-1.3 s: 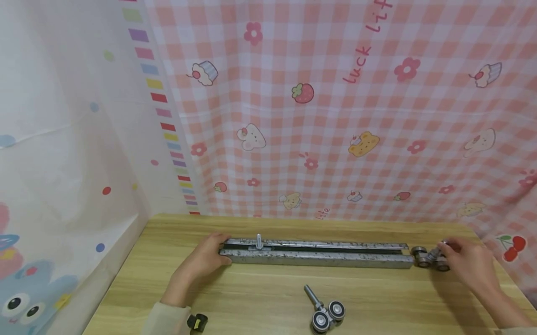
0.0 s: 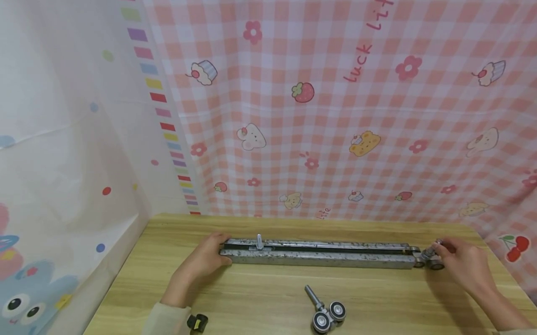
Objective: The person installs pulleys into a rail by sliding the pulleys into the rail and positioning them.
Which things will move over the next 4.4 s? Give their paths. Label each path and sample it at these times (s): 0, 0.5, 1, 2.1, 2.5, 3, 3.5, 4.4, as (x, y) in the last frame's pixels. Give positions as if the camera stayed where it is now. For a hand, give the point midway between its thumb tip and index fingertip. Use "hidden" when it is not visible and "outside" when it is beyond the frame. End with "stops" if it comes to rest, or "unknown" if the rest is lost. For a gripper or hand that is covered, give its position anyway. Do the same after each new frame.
metal four-wheel pulley with bolt: (427, 256) (424, 256) (421, 254) (410, 252) (406, 250) (399, 250) (394, 249) (385, 249)
right hand: (425, 238) (422, 239) (419, 239) (404, 240) (400, 239) (394, 239) (388, 238) (380, 237)

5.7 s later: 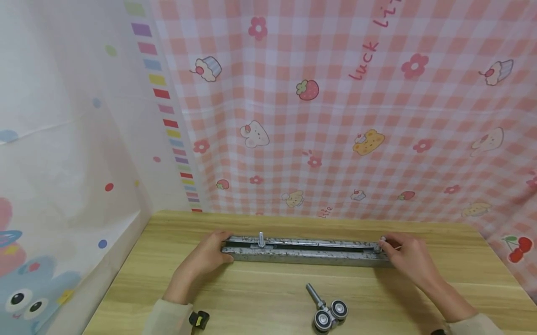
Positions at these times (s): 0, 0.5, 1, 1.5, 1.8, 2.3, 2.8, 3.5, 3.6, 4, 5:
metal four-wheel pulley with bolt: (377, 248) (375, 248) (373, 248) (372, 249) (366, 248) (359, 247) (351, 248) (344, 247) (343, 247) (341, 247) (335, 247)
right hand: (373, 236) (371, 236) (368, 235) (366, 235) (362, 236) (354, 236) (347, 236) (340, 236) (340, 236) (338, 236) (331, 236)

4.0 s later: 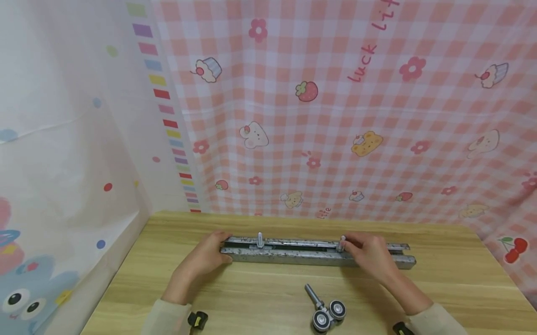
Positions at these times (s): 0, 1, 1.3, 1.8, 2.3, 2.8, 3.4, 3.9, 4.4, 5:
metal four-wheel pulley with bolt: (340, 248) (334, 247) (332, 247) (325, 246) (323, 246) stops
right hand: (337, 236) (330, 236) (328, 235) (322, 236) (320, 235) (316, 235) (311, 252) (297, 279) (294, 289) (301, 288)

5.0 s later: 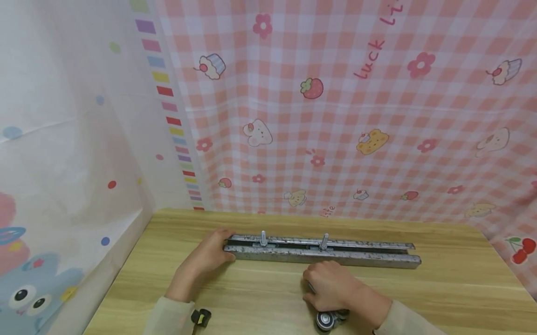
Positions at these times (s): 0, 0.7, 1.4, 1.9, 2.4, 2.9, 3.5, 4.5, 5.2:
metal four-wheel pulley with bolt: (329, 315) (331, 316) (338, 323) (341, 328) (343, 328) (348, 326) (361, 322) (381, 307) (396, 298)
right hand: (304, 287) (303, 284) (317, 293) (328, 306) (338, 313) (347, 314) (359, 307) (382, 289) (397, 282)

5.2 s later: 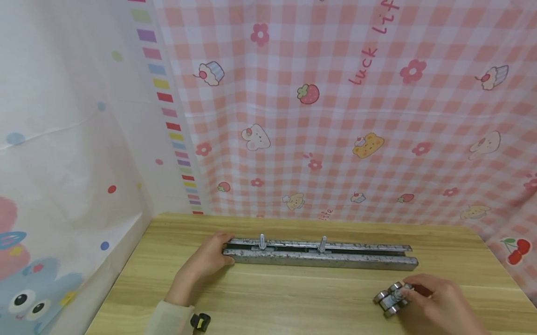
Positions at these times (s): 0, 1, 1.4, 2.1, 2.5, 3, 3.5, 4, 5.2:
metal four-wheel pulley with bolt: (394, 299) (411, 292) (419, 288) (432, 277) (436, 268) (441, 261) (443, 258) (438, 259) (427, 258)
right hand: (395, 283) (414, 273) (422, 269) (434, 257) (439, 250) (445, 243) (447, 240) (440, 241) (426, 242)

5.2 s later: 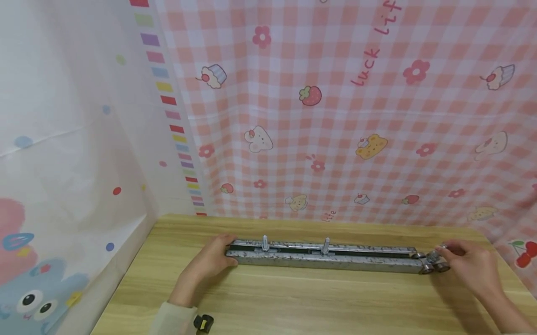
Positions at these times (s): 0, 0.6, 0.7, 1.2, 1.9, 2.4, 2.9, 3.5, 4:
metal four-wheel pulley with bolt: (432, 261) (432, 260) (432, 260) (432, 258) (426, 257) (422, 257) (414, 255) (407, 254) (400, 253)
right hand: (431, 244) (431, 243) (430, 242) (429, 241) (423, 242) (416, 243) (409, 244) (401, 242) (395, 241)

